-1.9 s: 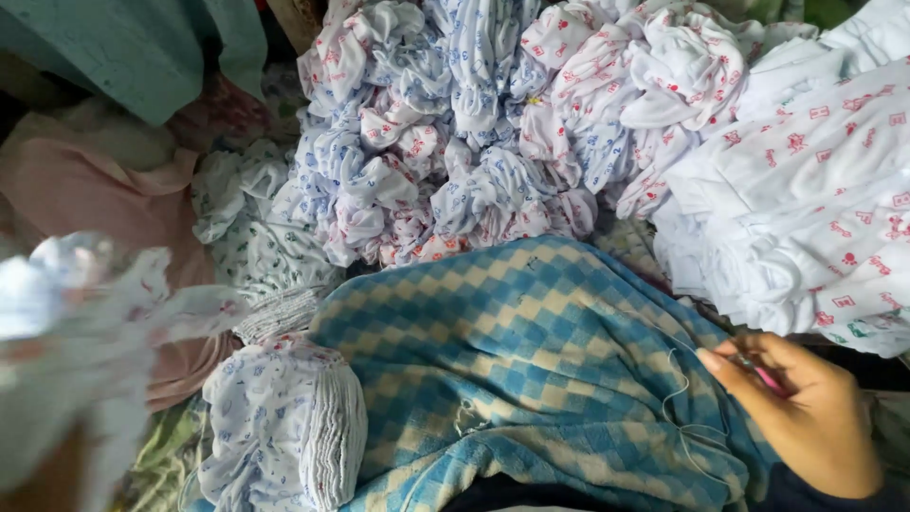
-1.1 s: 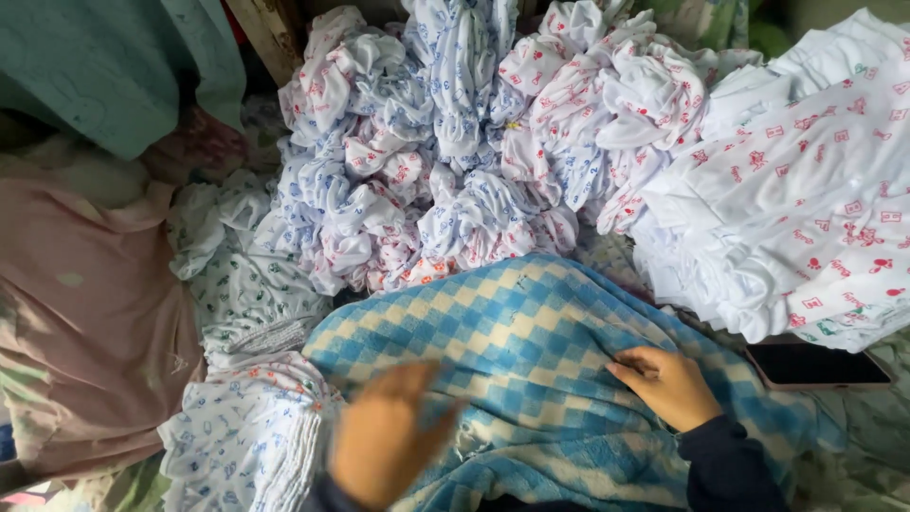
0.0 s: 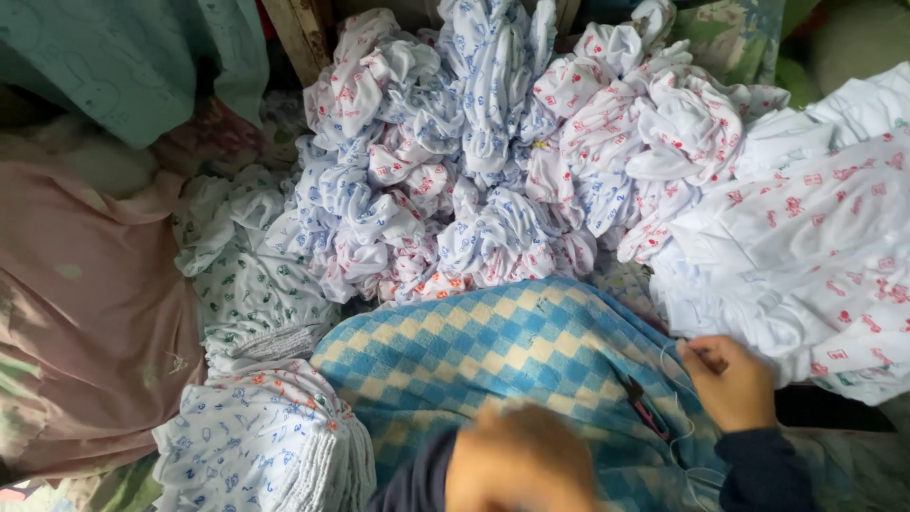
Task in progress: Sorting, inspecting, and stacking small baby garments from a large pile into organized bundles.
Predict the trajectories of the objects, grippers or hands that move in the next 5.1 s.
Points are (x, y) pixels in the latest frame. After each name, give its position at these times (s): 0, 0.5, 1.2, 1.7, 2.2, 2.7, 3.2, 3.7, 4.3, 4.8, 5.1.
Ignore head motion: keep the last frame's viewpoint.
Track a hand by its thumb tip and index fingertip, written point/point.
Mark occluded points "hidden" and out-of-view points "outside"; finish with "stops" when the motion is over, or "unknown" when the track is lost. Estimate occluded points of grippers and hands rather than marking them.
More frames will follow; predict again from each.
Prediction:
blue-print white baby pants: (491, 232) (500, 232) (498, 287) (608, 400) (556, 504) outside hidden hidden (729, 438) (666, 302) (633, 323)
left hand: outside (469, 255)/(458, 241) (433, 279)/(448, 271) (574, 353)/(579, 285) (558, 316)/(530, 332) (539, 366)/(523, 314) outside (434, 401)/(400, 384) (572, 244)/(565, 246) (523, 355)/(533, 352) (517, 351)/(522, 345)
right hand: (682, 350)/(689, 354) (594, 370)/(610, 395) (609, 318)/(605, 290) (589, 350)/(590, 289) (576, 396)/(570, 320) (755, 390)/(741, 395) outside outside (793, 287)/(791, 267) (667, 370)/(654, 358) (633, 417)/(622, 400)

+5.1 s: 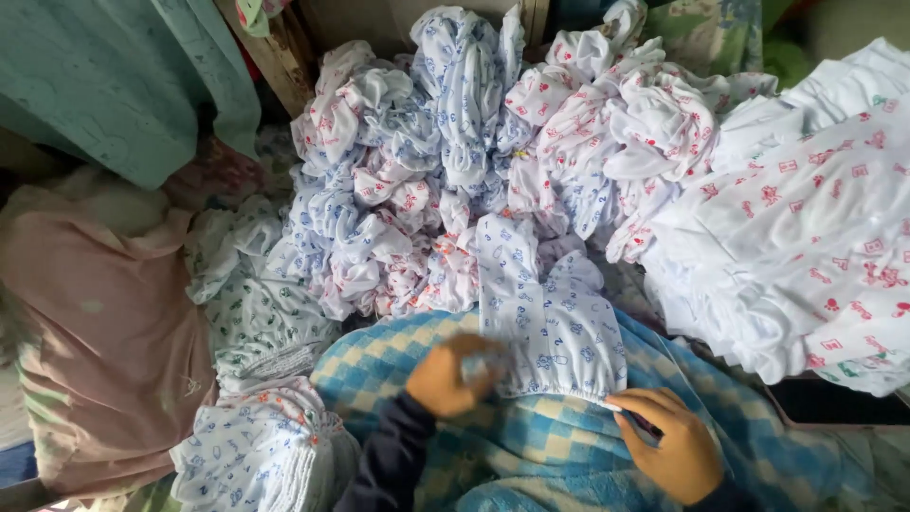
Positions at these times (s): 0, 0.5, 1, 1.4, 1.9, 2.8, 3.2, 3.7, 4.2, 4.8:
blue-print white baby pants: (549, 320) (506, 333) (506, 333) (506, 333) (506, 333) (506, 333) (506, 333) (506, 333) (506, 333) hidden
blue-print white baby pants: hidden (380, 241) (378, 244) (452, 280) outside outside outside outside (552, 260) (526, 299)
left hand: (495, 355)/(503, 349) (418, 268)/(415, 267) (415, 257)/(417, 260) (423, 242)/(430, 265) outside (446, 405)/(458, 357) (405, 509)/(425, 481) (359, 365)/(350, 352) (487, 256)/(497, 248) (502, 389)/(505, 379)
right hand: (617, 416)/(606, 399) (617, 411)/(607, 400) (617, 403)/(605, 392) (561, 356)/(566, 320) (493, 432)/(481, 471) (633, 454)/(648, 456) (618, 375)/(605, 364) (798, 423)/(820, 417) (730, 267)/(702, 259) (621, 397)/(614, 390)

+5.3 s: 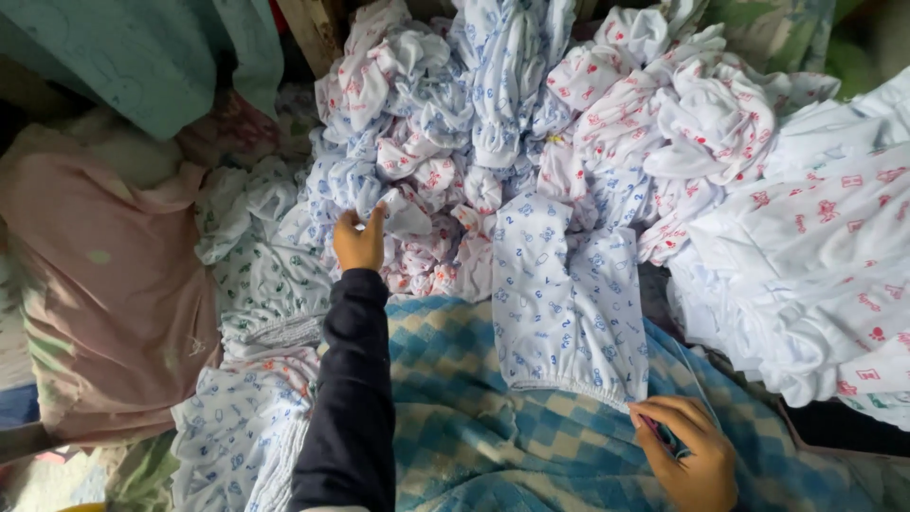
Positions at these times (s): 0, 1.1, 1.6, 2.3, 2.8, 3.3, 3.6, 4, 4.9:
blue-print white baby pants: (381, 210) (563, 373) (589, 446) (639, 242) (577, 281) (573, 300) stops
left hand: (385, 206)/(360, 214) (541, 410)/(563, 353) (448, 498)/(448, 466) (525, 120)/(553, 133) (509, 362)/(516, 361) (472, 381)/(479, 347) (340, 351)/(326, 321) (401, 285)/(391, 256) (446, 186)/(427, 168)
right hand: (635, 414)/(632, 403) (576, 381)/(579, 330) (728, 447)/(743, 429) (880, 109)/(863, 99) (652, 385)/(648, 377) (661, 418)/(646, 417) (668, 421)/(651, 417) (572, 421)/(569, 377) (575, 423)/(565, 397)

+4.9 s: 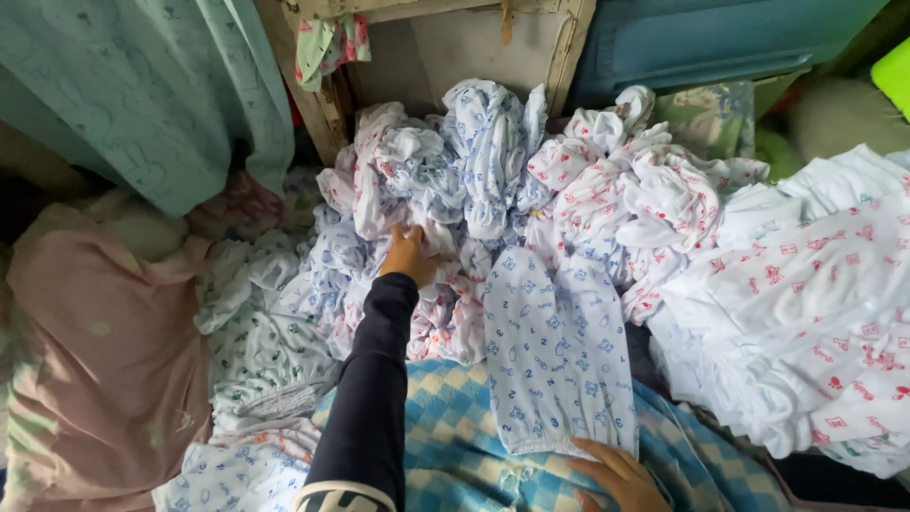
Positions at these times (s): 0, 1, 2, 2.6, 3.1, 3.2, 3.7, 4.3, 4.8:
red-print white baby pants: (431, 245) outside (650, 509) (574, 324) (559, 373) (557, 365) stops
red-print white baby pants: hidden outside outside outside (458, 398) (457, 405) outside outside outside
left hand: (441, 255)/(423, 239) (493, 367)/(489, 357) (552, 388)/(534, 375) (512, 386)/(525, 378) (466, 435)/(444, 397) (456, 436)/(439, 424) outside outside outside
right hand: (577, 485)/(565, 459) (544, 423)/(550, 354) (853, 369)/(810, 322) (691, 395)/(679, 378) (646, 462)/(629, 449) (643, 455)/(624, 440) (505, 478)/(495, 434) outside/(605, 510) outside

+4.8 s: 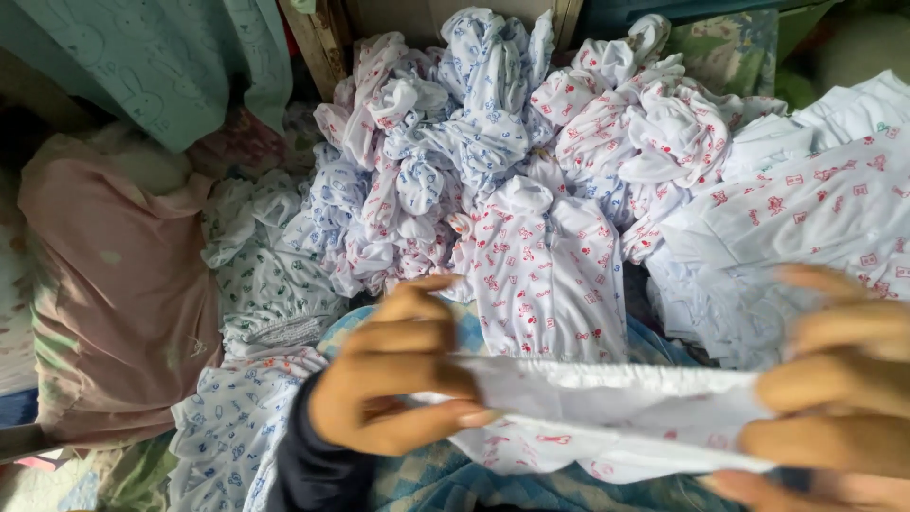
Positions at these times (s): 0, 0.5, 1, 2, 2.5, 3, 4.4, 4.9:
red-print white baby pants: (604, 420) (632, 228) (548, 262) (546, 272) stops
red-print white baby pants: hidden hidden (389, 201) (434, 216) (515, 422) (560, 433) (637, 393) (639, 139)
left hand: (476, 417)/(470, 400) (496, 120)/(488, 129) (506, 351)/(510, 345) (443, 212)/(446, 205) (513, 400)/(509, 320) (510, 446)/(507, 406) (473, 358)/(454, 325) (506, 169)/(532, 162)
right hand: (718, 484)/(751, 437) (811, 154)/(766, 113) (635, 355)/(620, 344) (617, 339)/(609, 329) (530, 397)/(524, 377) (706, 507)/(684, 506) unknown

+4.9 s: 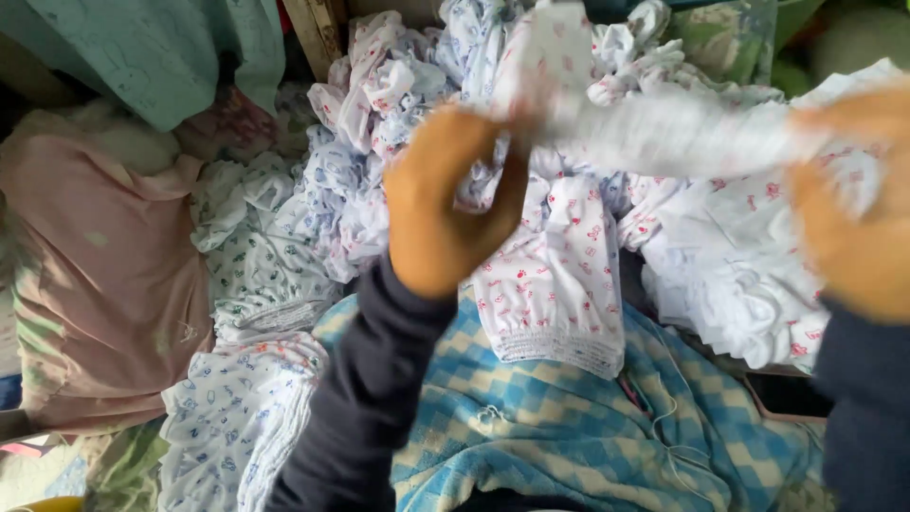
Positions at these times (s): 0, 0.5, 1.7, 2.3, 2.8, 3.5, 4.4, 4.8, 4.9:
red-print white baby pants: (640, 121) (545, 263) stops
green-print white baby pants: (263, 273) (263, 273) (263, 273) (257, 253) (267, 244) (495, 301) hidden (669, 72) (648, 114)
left hand: (511, 143)/(539, 134) (496, 349)/(507, 329) (300, 287)/(299, 271) (286, 273)/(268, 291) (262, 238)/(261, 248) (454, 233)/(470, 194) (373, 173)/(381, 165) outside (479, 97)/(497, 103)
right hand: (792, 170)/(774, 130) (626, 346)/(621, 332) (664, 371)/(662, 355) (668, 365)/(666, 351) (689, 340)/(685, 332) (680, 228)/(656, 170) unknown

